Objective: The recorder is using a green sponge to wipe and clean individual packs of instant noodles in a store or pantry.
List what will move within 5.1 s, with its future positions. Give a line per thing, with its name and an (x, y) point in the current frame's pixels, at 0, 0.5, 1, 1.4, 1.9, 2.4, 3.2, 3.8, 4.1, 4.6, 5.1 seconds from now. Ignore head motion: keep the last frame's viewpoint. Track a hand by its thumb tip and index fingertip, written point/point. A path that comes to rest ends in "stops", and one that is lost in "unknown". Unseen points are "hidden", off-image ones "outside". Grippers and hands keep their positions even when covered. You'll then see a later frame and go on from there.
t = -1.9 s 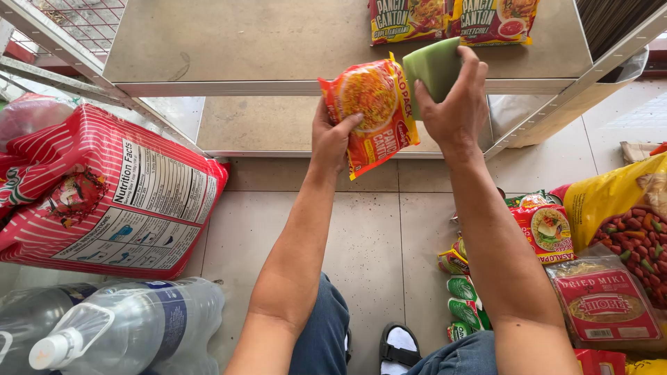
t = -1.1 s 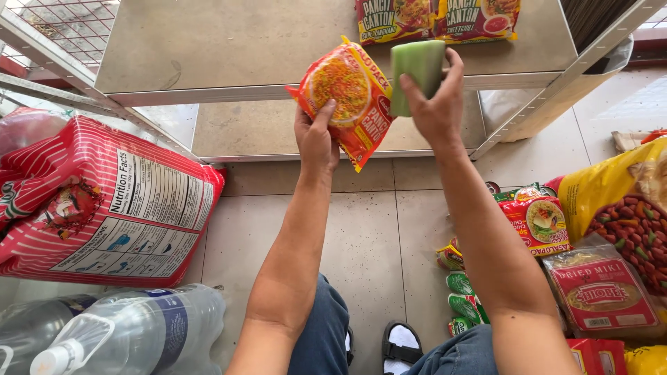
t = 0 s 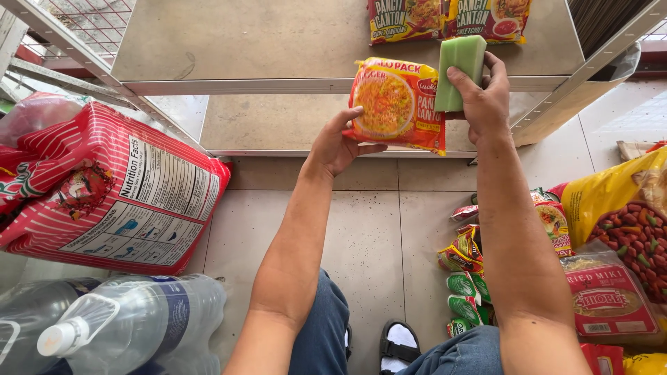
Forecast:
green sponge: (460, 71) (382, 74) (397, 72) (433, 71) (442, 67) (393, 81) (377, 78) (413, 71) (383, 78) (427, 72) (365, 94)
orange pancit canton noodle pack: (398, 105) (371, 132) (368, 121) (379, 113) (377, 107) (355, 109) (347, 108) (356, 101) (353, 113) (358, 103) (343, 92)
left hand: (358, 110)/(371, 109) (378, 124)/(375, 109) (376, 118)/(371, 100) (374, 117)/(369, 99) (354, 103)/(360, 102) (346, 97)/(344, 97) (331, 93)/(337, 92) (321, 93)/(332, 95) (328, 98)/(348, 99) (310, 96)/(332, 93) (340, 104)/(345, 101)
right hand: (454, 71)/(480, 52) (372, 93)/(404, 41) (386, 86)/(424, 48) (421, 77)/(463, 49) (426, 78)/(476, 37) (378, 98)/(412, 51) (360, 103)/(396, 47) (397, 92)/(435, 43) (369, 91)/(412, 45) (412, 83)/(457, 46) (361, 111)/(385, 64)

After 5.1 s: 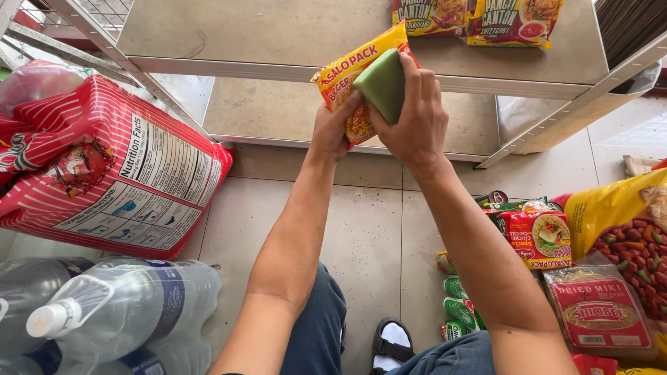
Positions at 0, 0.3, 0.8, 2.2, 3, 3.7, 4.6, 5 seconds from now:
green sponge: (381, 84) (420, 72) (353, 97) (436, 71) (461, 63) (432, 78) (442, 70) (452, 72)
orange pancit canton noodle pack: (357, 81) (369, 92) (352, 58) (367, 90) (377, 96) (401, 77) (384, 102) (378, 93)
left hand: (353, 93)/(358, 91) (361, 98)/(364, 94) (313, 80)/(329, 74) (336, 83)/(347, 85) (340, 85)/(349, 89) (408, 146)/(398, 72) (357, 91)/(361, 94) (335, 88)/(346, 83)
right hand: (375, 102)/(404, 55) (409, 82)/(449, 47) (350, 115)/(374, 69) (425, 76)/(462, 41) (446, 68)/(495, 32) (426, 76)/(422, 74) (449, 71)/(435, 71) (461, 70)/(445, 71)

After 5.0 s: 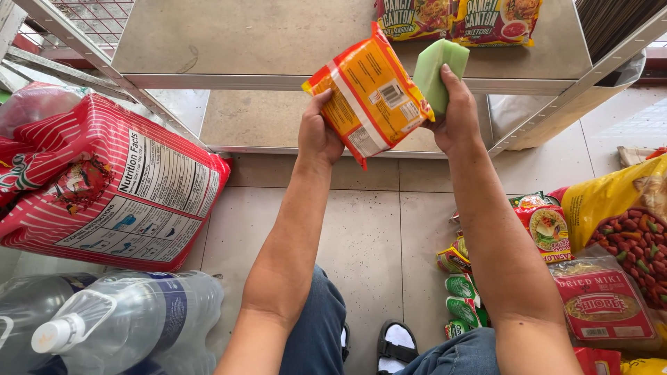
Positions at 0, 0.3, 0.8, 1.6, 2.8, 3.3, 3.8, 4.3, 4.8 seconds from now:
green sponge: (440, 72) (426, 84) (424, 80) (438, 84) (435, 87) (443, 70) (371, 75) (421, 76) (397, 66)
orange pancit canton noodle pack: (369, 96) (349, 83) (355, 73) (375, 101) (368, 106) (373, 101) (357, 127) (371, 114) (361, 112)
left hand: (326, 92)/(337, 87) (305, 94)/(312, 86) (284, 89)/(318, 68) (322, 82)/(337, 81) (318, 81)/(328, 87) (332, 94)/(349, 90) (346, 98)/(366, 90) (339, 97)/(360, 91) (334, 95)/(354, 87)
right hand: (448, 70)/(433, 71) (437, 76)/(421, 82) (428, 66)/(417, 83) (439, 72)/(438, 77) (437, 76)/(433, 77) (433, 70)/(468, 41) (363, 94)/(399, 46) (413, 82)/(445, 54) (383, 81)/(432, 32)

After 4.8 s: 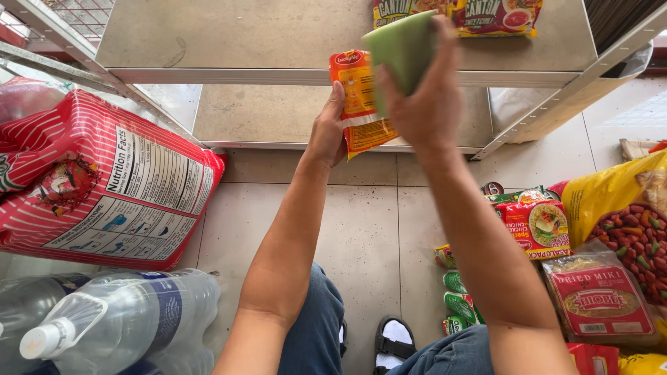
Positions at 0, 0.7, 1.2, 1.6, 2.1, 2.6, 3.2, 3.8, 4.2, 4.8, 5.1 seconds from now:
green sponge: (401, 55) (422, 64) (438, 66) (441, 69) (460, 53) (332, 93) (398, 69) (370, 65) (417, 56) (415, 59) (439, 50)
orange pancit canton noodle pack: (363, 104) (362, 95) (363, 90) (377, 98) (374, 87) (333, 49) (334, 68) (322, 62) (334, 63) (340, 70) (348, 73)
left hand: (335, 86)/(355, 78) (313, 82)/(341, 74) (293, 79)/(324, 73) (342, 87)/(366, 94) (336, 87)/(357, 87) (294, 82)/(324, 69) (292, 79)/(320, 64) (286, 82)/(313, 62) (286, 79)/(314, 59) (336, 91)/(333, 83) (338, 96)/(335, 83)
right hand: (386, 71)/(438, 19) (411, 71)/(448, 28) (449, 59)/(437, 48) (457, 59)/(439, 63) (454, 51)/(490, 26) (331, 119)/(353, 64) (391, 77)/(425, 39) (357, 89)/(402, 37) (407, 70)/(449, 30) (409, 75)/(443, 25) (430, 64)/(474, 18)

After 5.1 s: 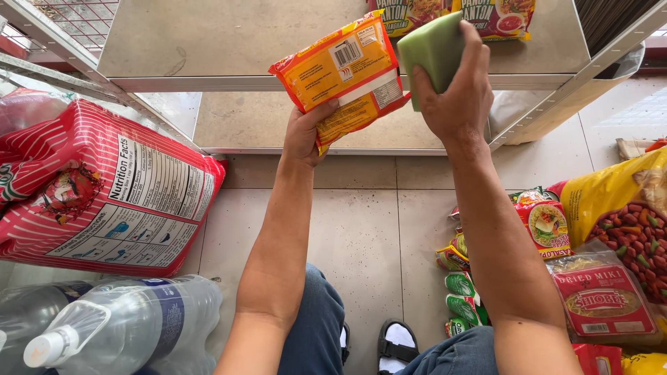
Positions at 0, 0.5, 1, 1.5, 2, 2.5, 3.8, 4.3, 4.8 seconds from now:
green sponge: (430, 55) (433, 54) (461, 44) (428, 53) (412, 47) (417, 54) (374, 64) (367, 67) (359, 65)
orange pancit canton noodle pack: (342, 79) (347, 86) (356, 91) (366, 104) (361, 102) (378, 77) (350, 105) (349, 109) (339, 103)
left hand: (333, 102)/(330, 89) (340, 107)/(333, 94) (343, 110)/(339, 94) (362, 120)/(359, 105) (359, 116)/(356, 102) (343, 127)/(370, 66) (342, 105)/(344, 98) (349, 101)/(348, 92) (343, 94)/(334, 83)
right hand: (423, 69)/(464, 23) (424, 63)/(468, 22) (446, 55)/(500, 18) (419, 72)/(460, 26) (406, 65)/(444, 19) (407, 65)/(435, 30) (363, 88)/(389, 34) (362, 85)/(381, 36) (352, 85)/(374, 34)

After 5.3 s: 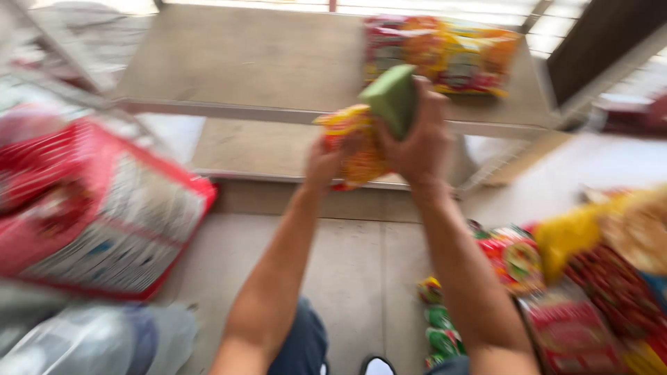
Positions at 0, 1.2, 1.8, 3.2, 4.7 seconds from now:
green sponge: (391, 98) (432, 95) (476, 98) (582, 171) (604, 341)
orange pancit canton noodle pack: (354, 146) (377, 142) (333, 116) (333, 32) hidden
left hand: (356, 142)/(350, 132) (373, 143)/(367, 132) (320, 120)/(312, 113) (306, 12)/(301, 1) (499, 256)/(488, 248)
right hand: (376, 123)/(418, 78) (423, 118)/(463, 72) (465, 112)/(504, 78) (569, 181)/(612, 152) (604, 340)/(626, 348)

